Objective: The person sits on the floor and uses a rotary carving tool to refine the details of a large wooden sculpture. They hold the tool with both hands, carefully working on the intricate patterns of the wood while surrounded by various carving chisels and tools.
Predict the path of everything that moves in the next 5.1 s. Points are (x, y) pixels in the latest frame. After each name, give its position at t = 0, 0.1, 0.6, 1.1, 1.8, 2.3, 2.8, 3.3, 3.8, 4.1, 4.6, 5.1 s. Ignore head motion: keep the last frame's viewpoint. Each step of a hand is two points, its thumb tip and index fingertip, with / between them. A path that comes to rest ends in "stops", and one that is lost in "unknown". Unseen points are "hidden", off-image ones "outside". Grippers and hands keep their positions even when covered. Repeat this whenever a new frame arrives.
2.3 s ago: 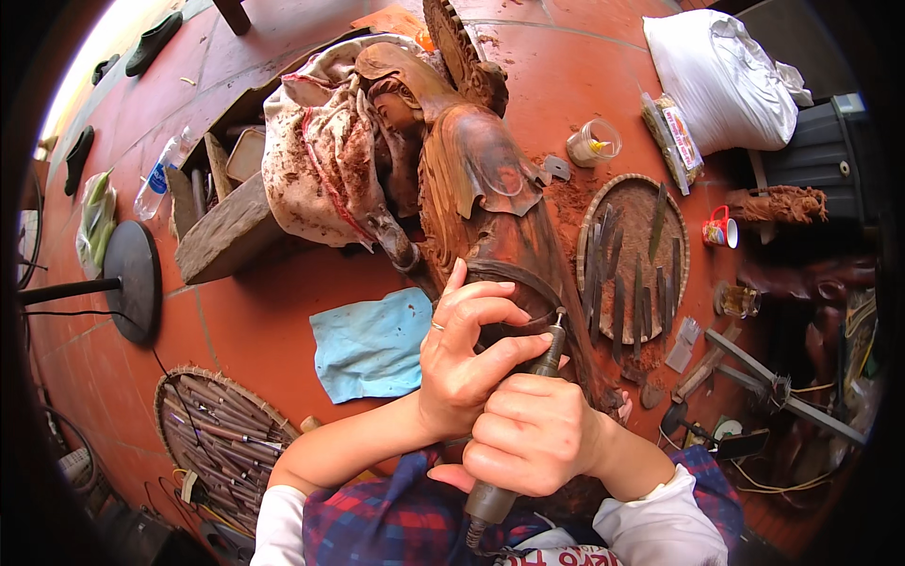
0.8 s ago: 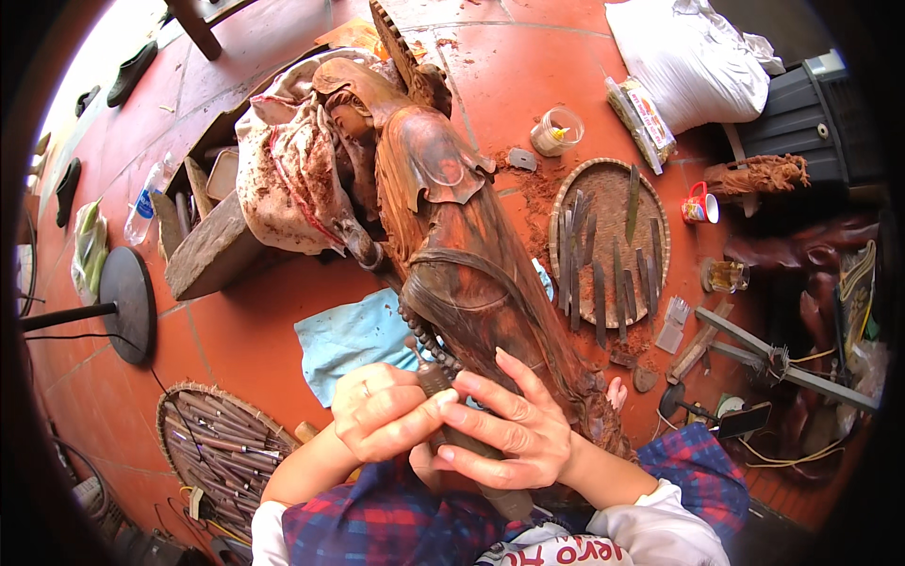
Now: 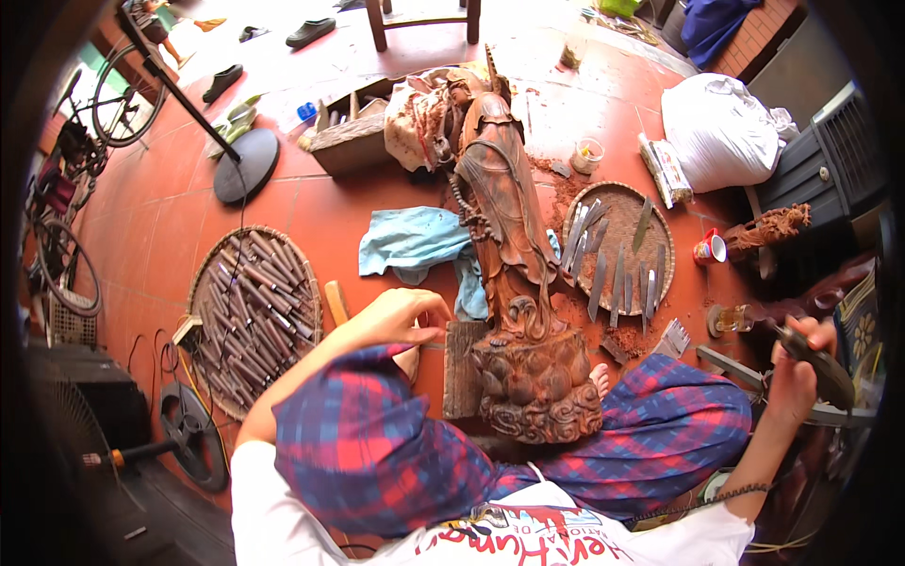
dark gray rotary carving tool: (816, 364) (843, 400) (813, 422) (778, 302) (670, 280) (638, 340) (634, 342) (776, 296) (653, 353) (619, 325) (607, 321) (605, 321)
left hand: (443, 334)/(447, 321) (434, 365)/(440, 350) (442, 395)/(441, 381) (452, 383)/(446, 372) (598, 390)/(566, 407) (611, 419)/(611, 405) (613, 379)/(603, 398) (526, 481)/(520, 451) (605, 379)/(625, 363) (597, 346)/(614, 329) (582, 318)/(600, 309) (578, 319)/(593, 309)
right hand: (801, 372)/(804, 332) (831, 399)/(836, 367) (804, 402)/(812, 377) (754, 296)/(756, 263) (640, 279)/(642, 254) (601, 349)/(605, 318) (597, 350)/(608, 319) (749, 313)/(747, 265) (615, 352)/(625, 333) (576, 330)/(592, 316) (558, 325)/(573, 312) (558, 324)/(571, 314)

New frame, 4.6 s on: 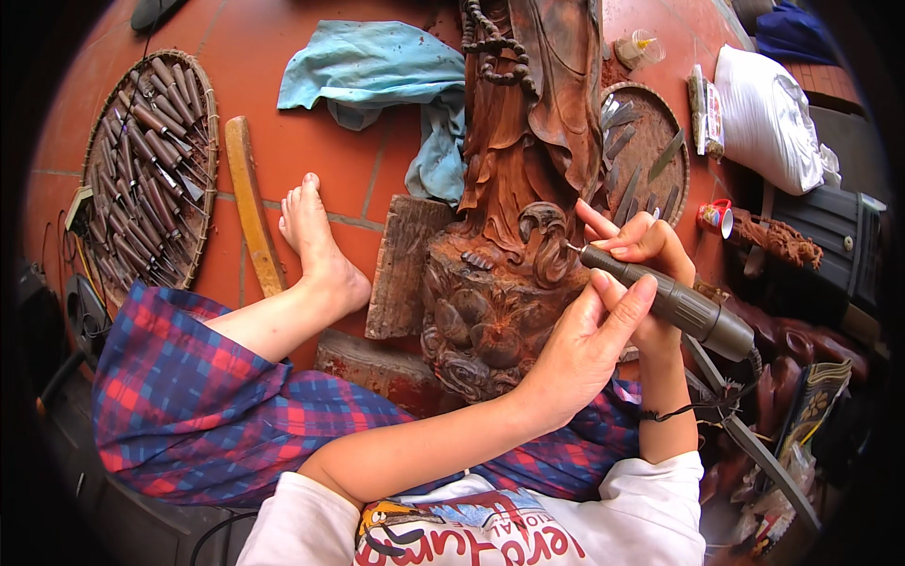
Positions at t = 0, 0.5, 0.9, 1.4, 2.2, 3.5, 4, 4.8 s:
dark gray rotary carving tool: (667, 299) (660, 295) (658, 288) (656, 286) (656, 280) (656, 278) (660, 283) (580, 372)
left hand: (641, 283)/(644, 263) (630, 279)/(634, 257) (630, 271)/(635, 253) (625, 270)/(631, 269) (626, 266)/(631, 273) (630, 266)/(634, 273) (638, 266)/(639, 260) (581, 327)/(580, 349)
right hand: (592, 271)/(618, 259) (584, 264)/(611, 258) (579, 261)/(607, 248) (577, 262)/(605, 249) (579, 262)/(608, 245) (582, 256)/(608, 243) (585, 257)/(611, 247) (551, 307)/(588, 302)

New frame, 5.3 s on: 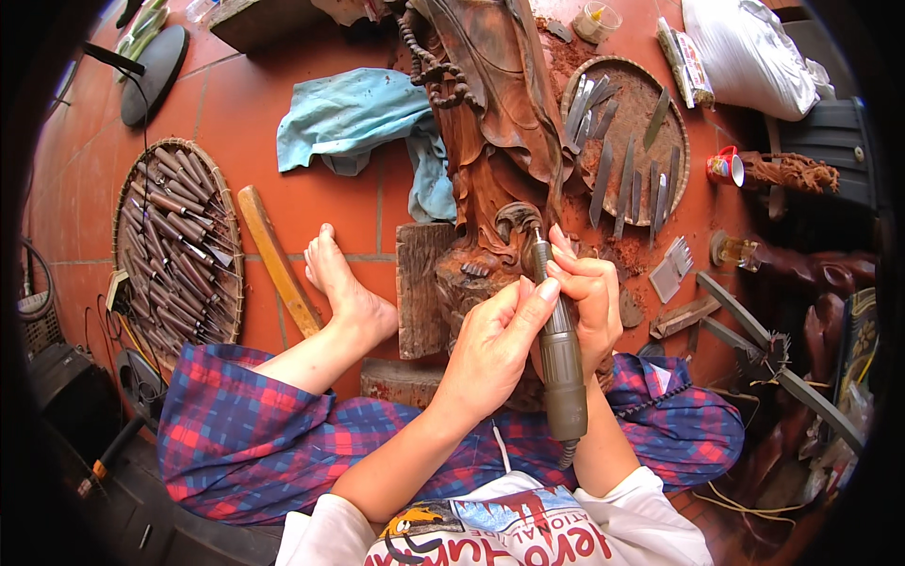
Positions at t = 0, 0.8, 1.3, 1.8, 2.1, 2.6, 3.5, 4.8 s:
dark gray rotary carving tool: (557, 340) (558, 342) (562, 338) (585, 377) (514, 412) (550, 382) (596, 324) (606, 322)
left hand: (546, 283)/(547, 316) (543, 285)/(543, 323) (547, 285)/(559, 299) (523, 318)/(534, 288) (507, 327)/(501, 305) (524, 335)/(515, 310) (538, 299)/(555, 259) (547, 302)/(563, 262)
right hand: (530, 283)/(546, 265) (522, 286)/(546, 274) (535, 281)/(547, 268) (536, 318)/(568, 301) (484, 375)/(492, 365) (485, 362)/(521, 325) (548, 302)/(569, 265) (564, 298)/(581, 265)

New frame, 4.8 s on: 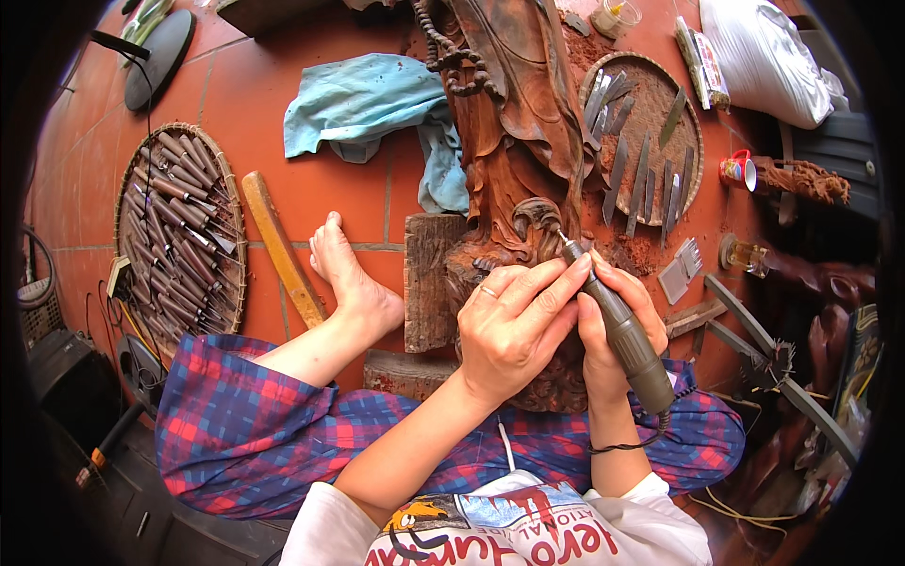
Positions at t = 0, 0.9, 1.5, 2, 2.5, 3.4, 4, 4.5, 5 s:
dark gray rotary carving tool: (619, 325) (611, 344) (618, 332) (607, 330) (613, 338) (669, 319) (629, 330) (614, 357) (616, 358)
left hand: (560, 301)/(579, 262) (559, 308)/(571, 271) (560, 296)/(575, 261) (559, 296)/(570, 258) (558, 300)/(572, 266) (608, 318)/(636, 314) (582, 275)/(623, 279) (573, 309)/(609, 301) (575, 310)/(611, 302)
right hand: (578, 299)/(596, 266) (567, 310)/(588, 280) (571, 298)/(595, 265) (566, 298)/(587, 265) (568, 301)/(591, 269) (604, 302)/(634, 262) (588, 291)/(603, 263) (568, 322)/(589, 291) (573, 320)/(590, 291)

